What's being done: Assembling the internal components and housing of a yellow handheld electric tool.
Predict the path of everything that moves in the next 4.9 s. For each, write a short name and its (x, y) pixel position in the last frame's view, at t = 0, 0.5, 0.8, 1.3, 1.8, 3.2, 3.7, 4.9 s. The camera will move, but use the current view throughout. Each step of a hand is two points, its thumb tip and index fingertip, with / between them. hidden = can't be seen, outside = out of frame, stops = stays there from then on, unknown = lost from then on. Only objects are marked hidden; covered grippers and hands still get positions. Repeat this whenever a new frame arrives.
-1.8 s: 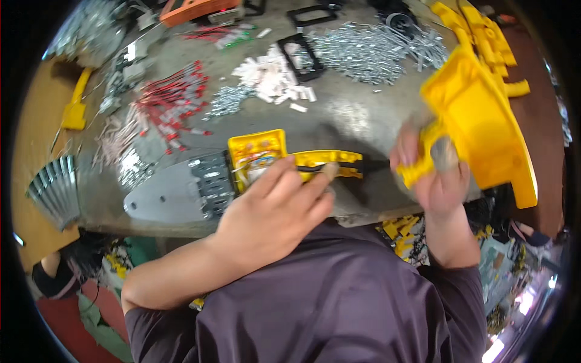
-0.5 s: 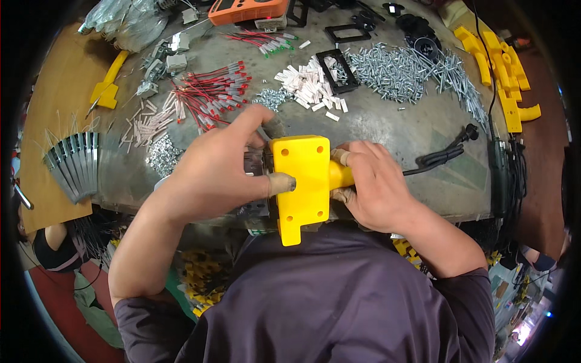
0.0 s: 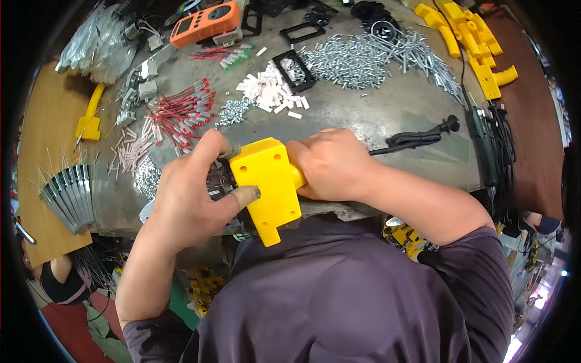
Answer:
tool body with metal heating plate: (222, 186) (263, 195) (262, 185) (262, 185) (262, 185) (269, 186) stops
yellow housing cover with handle: (270, 184) (308, 172) (307, 169) (307, 169) (307, 169) (306, 168) (316, 169) (316, 169)
left hand: (247, 192)/(228, 153) (285, 174)/(269, 132) (307, 124)/(306, 96) (334, 90)/(348, 69) (317, 91)/(332, 63) (276, 146)/(279, 114) (333, 99)/(339, 76) (284, 201)/(288, 184)
right hand: (297, 180)/(298, 154) (376, 97)/(376, 84) (388, 86)/(377, 74) (388, 89)/(382, 77) (359, 100)/(350, 89) (343, 208)/(339, 192) (394, 110)/(385, 89) (396, 115)/(381, 94)

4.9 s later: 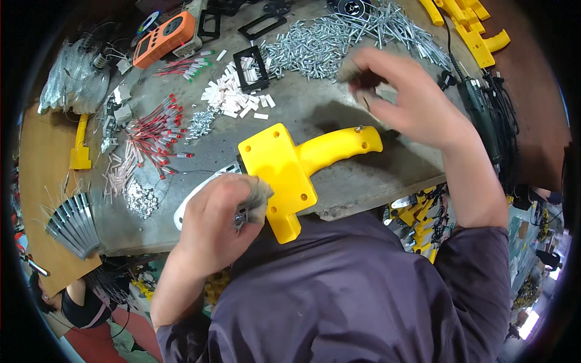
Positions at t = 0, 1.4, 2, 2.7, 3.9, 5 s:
tool body with metal heating plate: (231, 174) (231, 174) (220, 184) (220, 180) (251, 208) (232, 201)
yellow housing cover with handle: (283, 171) (283, 171) (263, 148) (354, 141) (299, 172) (288, 182)
left hand: (258, 209)/(254, 194) (319, 162)/(325, 104) (338, 161)/(351, 105) (353, 162)/(348, 114) (298, 62)/(280, 35) (308, 118)/(313, 100)
right hand: (370, 97)/(347, 77) (382, 142)/(374, 110) (401, 138)/(384, 124) (403, 117)/(395, 96) (403, 55)/(394, 39) (342, 173)/(342, 158)

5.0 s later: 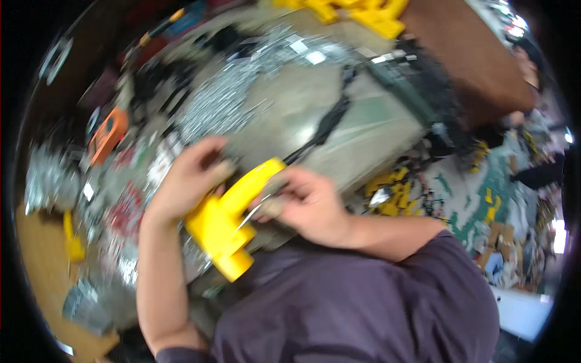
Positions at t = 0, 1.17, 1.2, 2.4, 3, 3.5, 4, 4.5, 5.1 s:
tool body with metal heating plate: (195, 254) (197, 259) (195, 258) (207, 251) (209, 250) (212, 252) (207, 237) (211, 230) (213, 228)
yellow housing cover with handle: (222, 227) (220, 222) (220, 223) (229, 220) (228, 223) (228, 220) (216, 213) stops
dark green electric screwdriver: (404, 91) (404, 91) (404, 91) (391, 139) (345, 176) (310, 155) (302, 228) (197, 278) (183, 349)
long silver screw: hidden hidden hidden (232, 187) (237, 186) (239, 184) (225, 161) (226, 156) (231, 154)
long silver screw: (251, 214) hidden hidden (259, 223) (264, 222) (265, 221) (259, 190) hidden hidden
left hand: (229, 169)/(230, 151) (205, 241)/(178, 193) (202, 248)/(173, 201) (213, 225)/(189, 184) (218, 219)/(192, 183) (217, 220)/(193, 183) (211, 199)/(189, 169) (216, 194)/(194, 169) (221, 189)/(196, 161)
right hand: (265, 204)/(262, 192) (325, 169)/(314, 133) (339, 131)/(337, 106) (354, 159)/(319, 135) (299, 224)/(309, 142) (309, 180)/(272, 119) (303, 219)/(234, 134) (210, 285)/(184, 229) (200, 356)/(158, 257)

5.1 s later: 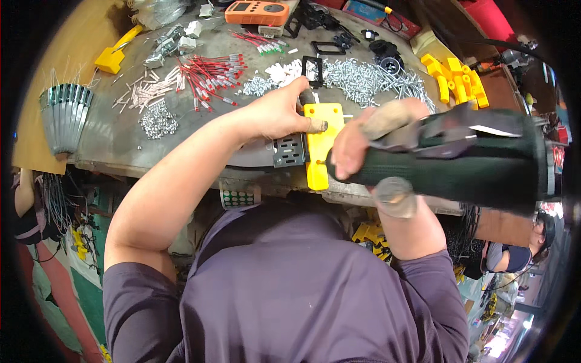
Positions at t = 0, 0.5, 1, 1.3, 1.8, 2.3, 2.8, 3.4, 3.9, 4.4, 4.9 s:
tool body with metal heating plate: (289, 149) (286, 151) (291, 152) (290, 156) (288, 157) (289, 157) (286, 162) (287, 160) stops
yellow housing cover with handle: (326, 136) (318, 118) (332, 147) (329, 153) (330, 146) (331, 150) (324, 149) stops
dark green electric screwdriver: (440, 162) (398, 165) (377, 14) (368, 27) (424, 58) (435, 77) (425, 170) stops
long silver screw: (348, 116) hidden hidden hidden hidden hidden (340, 129) stops
left hand: (324, 129)/(309, 97) (318, 135)/(309, 96) (320, 136)/(314, 107) (318, 142)/(314, 114) (320, 141)/(313, 109) (319, 144)/(311, 113) (295, 163)/(308, 104) (301, 166)/(305, 103) (300, 165)/(305, 103) (300, 163)/(307, 103) (302, 162)/(313, 108)
right hand: (406, 191)/(369, 107) (349, 150)/(316, 166) (322, 66)/(320, 36) (313, 90)/(313, 52) (397, 67)/(368, 47) (451, 116)/(387, 54) (453, 166)/(437, 161) stops

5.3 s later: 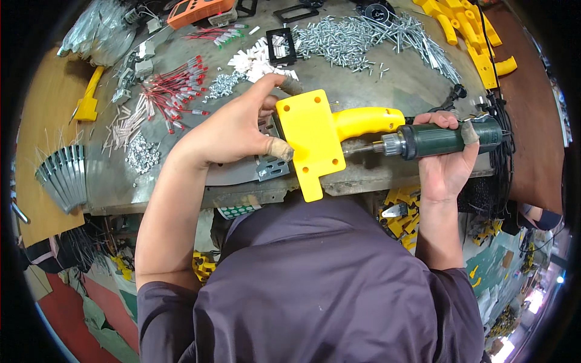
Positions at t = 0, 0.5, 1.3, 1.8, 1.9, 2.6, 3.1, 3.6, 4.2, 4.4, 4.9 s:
tool body with metal heating plate: (271, 163) (271, 165) (274, 165) (267, 165) (270, 164) (257, 155) (257, 155) (268, 158) stops
dark green electric screwdriver: (442, 139) (443, 104) (421, 94) (428, 93) (429, 92) (421, 95) (419, 94) (419, 96) (421, 96) (420, 95) (419, 91)
left hand: (289, 156)/(287, 84) (291, 163)/(288, 88) (299, 158)/(298, 87) (289, 160)/(286, 89) (289, 158)/(285, 88) (155, 169)/(146, 155) (138, 177)/(125, 161) (252, 140)/(256, 110) (253, 142)/(254, 116) (260, 139)/(258, 121) (261, 136)/(257, 116)
right hand: (474, 130)/(458, 125) (469, 91)/(454, 86) (454, 79)/(437, 71) (455, 78)/(441, 73) (456, 77)/(442, 74) (452, 83)/(438, 76) (448, 81)/(433, 77) (452, 81)/(435, 74) (455, 84)/(438, 78) (452, 81)/(435, 75) (453, 79)/(431, 70)

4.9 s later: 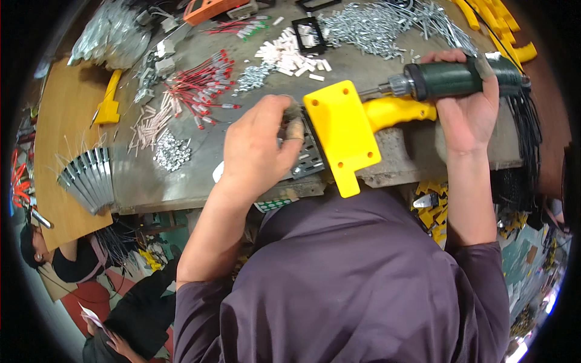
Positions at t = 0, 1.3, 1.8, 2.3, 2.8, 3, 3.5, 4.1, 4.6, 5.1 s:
tool body with metal heating plate: (307, 152) (314, 140) (290, 131) (290, 134) (288, 137) (286, 138) (286, 139) (284, 137) (287, 133) (273, 158)
yellow housing cover with handle: (346, 128) (358, 125) (341, 128) (341, 129) (340, 129) (339, 129) (339, 129) (336, 128) (338, 126) (320, 134)
dark green electric screwdriver: (452, 79) (463, 123) (460, 125) (460, 127) (458, 127) (459, 127) (458, 127) (457, 127) (460, 128) (515, 109)
left hand: (295, 127)/(291, 107) (156, 162)/(143, 151) (302, 173)/(302, 151) (297, 170)/(303, 155) (308, 181)/(310, 160) (304, 175)/(302, 161) (305, 178)/(304, 169) (297, 174)/(295, 168) (306, 170)/(297, 167) (285, 185)/(275, 148)
right hand: (484, 67)/(462, 57) (494, 114)/(478, 105) (493, 112)/(476, 105) (496, 116)/(477, 107) (494, 116)/(476, 109) (494, 116)/(476, 109) (493, 118)/(475, 109) (494, 117)/(474, 108) (493, 120)/(475, 110) (514, 97)/(517, 96)

